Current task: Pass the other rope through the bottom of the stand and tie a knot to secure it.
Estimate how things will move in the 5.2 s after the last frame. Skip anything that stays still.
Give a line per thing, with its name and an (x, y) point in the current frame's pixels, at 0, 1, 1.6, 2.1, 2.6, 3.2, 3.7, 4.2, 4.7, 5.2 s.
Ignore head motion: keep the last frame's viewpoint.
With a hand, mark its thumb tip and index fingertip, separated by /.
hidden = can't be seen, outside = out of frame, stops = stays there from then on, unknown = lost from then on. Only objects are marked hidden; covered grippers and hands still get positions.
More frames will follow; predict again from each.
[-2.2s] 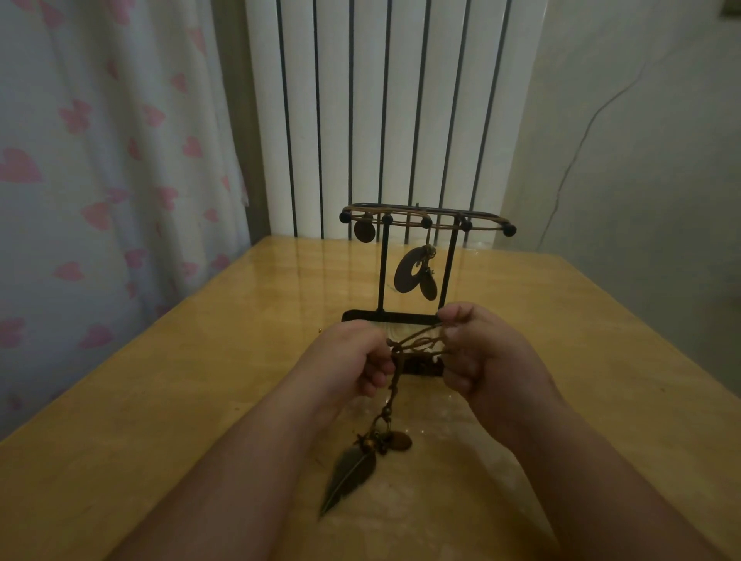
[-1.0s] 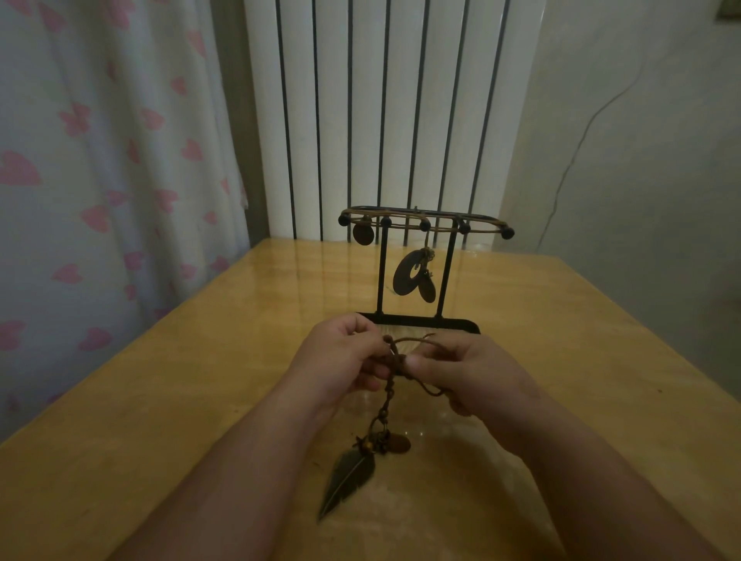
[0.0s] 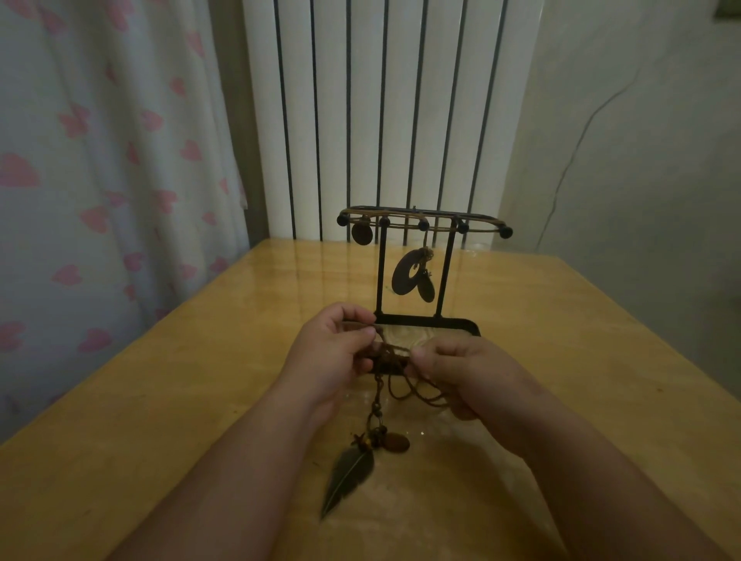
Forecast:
left hand: (370, 332)/(378, 319) (391, 353)/(405, 339) (371, 315)/(386, 336) (389, 320)/(389, 352) (383, 325)/(387, 349) (378, 331)/(386, 350) (377, 355)/(404, 356) (393, 345)/(402, 350) (390, 347)/(415, 343) (383, 322)/(394, 311)
right hand: (409, 346)/(404, 375) (467, 304)/(443, 311) (436, 323)/(430, 330) (426, 325)/(411, 339) (414, 337)/(403, 353) (433, 343)/(426, 356) (497, 292)/(475, 293) (491, 295)/(471, 298) (479, 305)/(461, 314) (456, 321)/(447, 314)

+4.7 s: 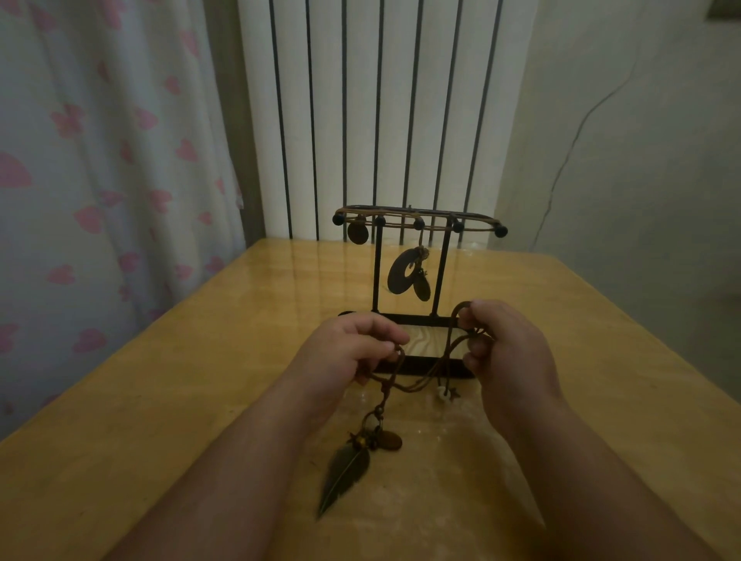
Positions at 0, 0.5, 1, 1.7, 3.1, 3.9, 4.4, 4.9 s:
brown cord necklace with leaf pendant: (379, 413) (375, 412) (380, 414) (437, 420) stops
left hand: (386, 346)/(410, 342) (379, 321)/(390, 310) (393, 326)/(393, 315) (377, 326)/(388, 322) (386, 321)/(394, 327) (390, 329)/(394, 316) (403, 344)/(406, 341) (404, 350)/(406, 353)
right hand: (474, 303)/(456, 313) (451, 319)/(442, 313) (408, 354)/(393, 333) (434, 344)/(428, 358) (404, 361)/(396, 359) (411, 344)/(398, 362) (411, 337)/(400, 355) (408, 343)/(398, 364)

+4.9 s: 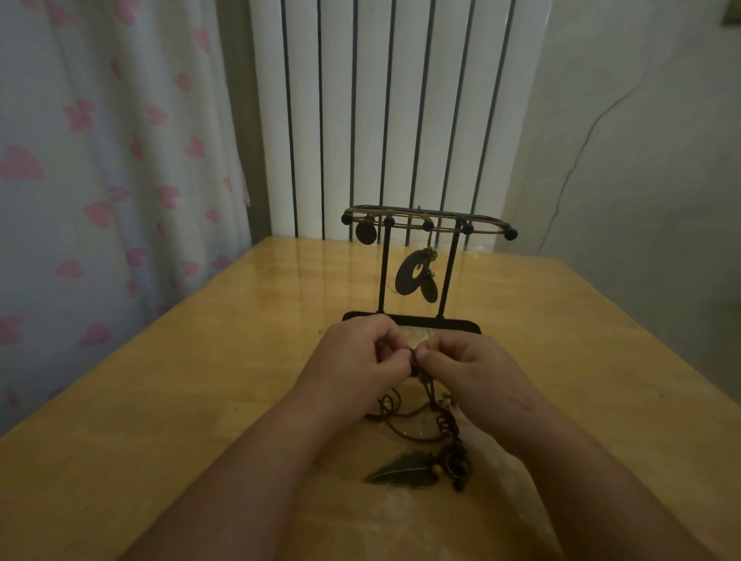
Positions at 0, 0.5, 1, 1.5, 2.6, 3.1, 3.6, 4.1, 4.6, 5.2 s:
left hand: (411, 352)/(413, 355) (410, 353)/(413, 355) (405, 355)/(408, 359) (401, 360)/(406, 368) (398, 354)/(405, 364) (400, 356)/(407, 367) (405, 355)/(413, 368) (401, 357)/(408, 372) stops
right hand: (415, 344)/(405, 366) (412, 347)/(404, 369) (407, 356)/(403, 358) (403, 365)/(400, 368) stops

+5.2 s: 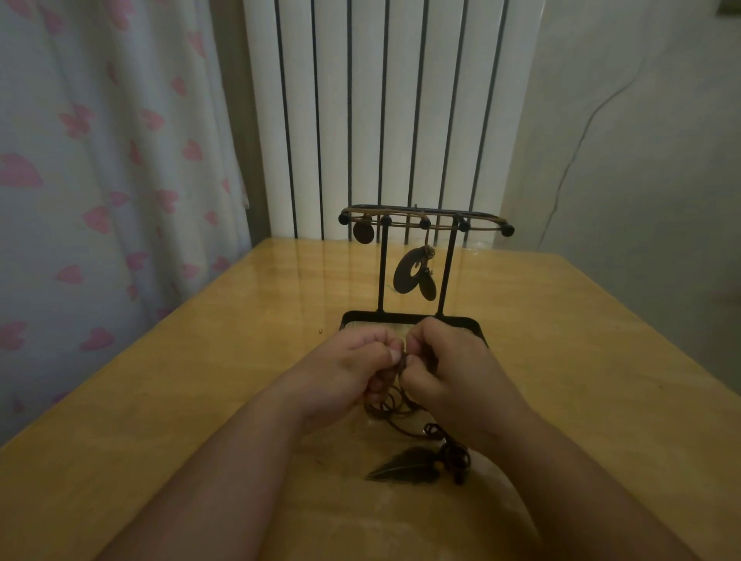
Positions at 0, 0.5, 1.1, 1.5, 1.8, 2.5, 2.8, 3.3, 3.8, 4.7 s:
left hand: (398, 356)/(402, 368) (399, 350)/(406, 364) (397, 357)/(407, 368) (398, 354)/(409, 368) (400, 351)/(406, 365) (401, 338)/(411, 356) (398, 341)/(405, 357) (401, 352)/(406, 364) (404, 340)/(413, 356) (401, 353)/(404, 367)
right hand: (398, 361)/(399, 364) (401, 355)/(401, 355) (398, 359)/(397, 355) (398, 360)/(397, 358) (396, 357)/(402, 357) (405, 343)/(404, 349) (407, 345)/(404, 346) (401, 354)/(404, 355) (411, 339)/(409, 350) (405, 350)/(405, 355)

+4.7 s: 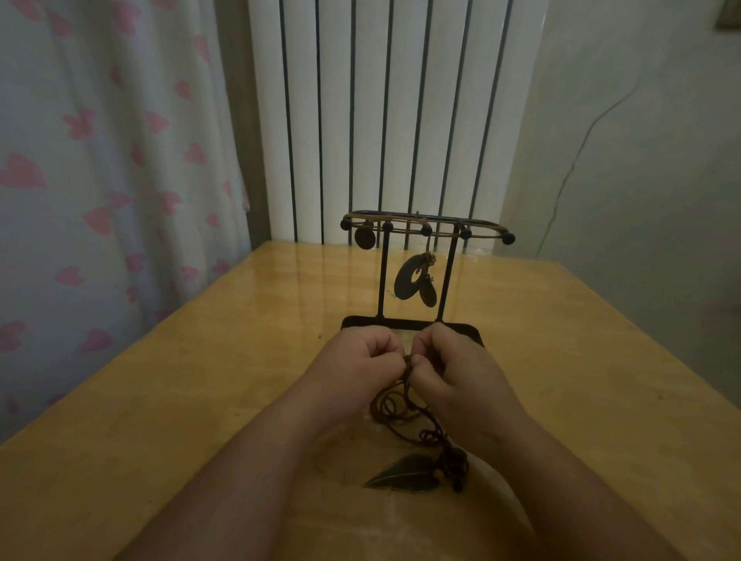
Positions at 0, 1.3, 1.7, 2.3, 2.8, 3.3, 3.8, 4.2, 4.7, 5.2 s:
brown cord necklace with leaf pendant: (428, 435) (430, 434) (431, 433) (432, 430) (435, 433) (436, 426) (409, 415) (402, 414) (401, 414) (403, 422)
left hand: (402, 360)/(404, 374) (396, 347)/(402, 362) (398, 340)/(406, 351) (391, 340)/(398, 353) (405, 356)/(415, 362) (389, 337)/(404, 343) (395, 333)/(407, 337) (379, 332)/(392, 325) (389, 334)/(397, 336) (399, 350)/(407, 360)
right hand: (406, 357)/(405, 363) (411, 341)/(404, 346) (418, 335)/(407, 345) (416, 342)/(420, 321) (433, 350)/(416, 334) (428, 349)/(415, 328) (459, 333)/(443, 332) (449, 330)/(439, 319) (476, 316)/(464, 314) (406, 347)/(402, 341)

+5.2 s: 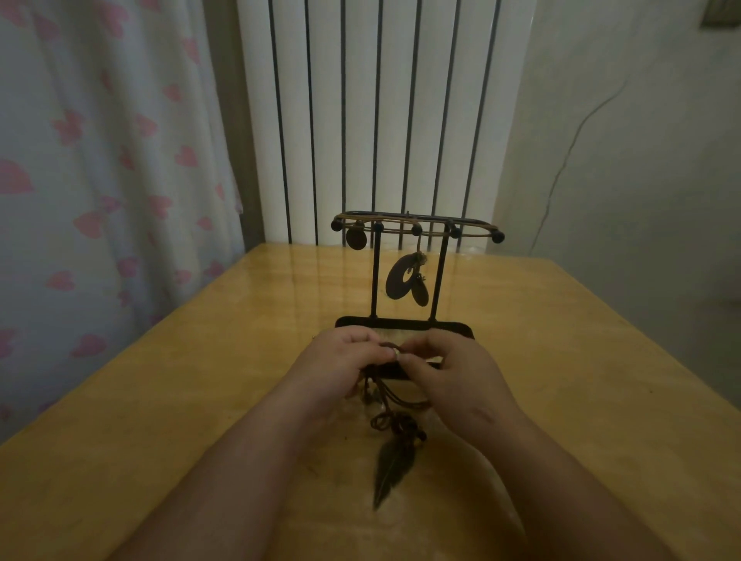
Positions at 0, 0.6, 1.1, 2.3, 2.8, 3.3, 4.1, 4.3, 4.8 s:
left hand: (391, 349)/(399, 360) (382, 335)/(394, 353) (388, 345)/(391, 366) (378, 319)/(390, 316) (348, 295)/(359, 298) (349, 296)/(357, 296) (402, 350)/(404, 351) (400, 348)/(402, 349) (397, 355)/(398, 359)
right hand: (398, 346)/(394, 340) (432, 340)/(438, 308) (404, 345)/(389, 337) (374, 363)/(378, 340) (405, 359)/(389, 347) (405, 352)/(388, 355) (410, 342)/(397, 355) (409, 342)/(396, 360) (403, 349)/(391, 366)

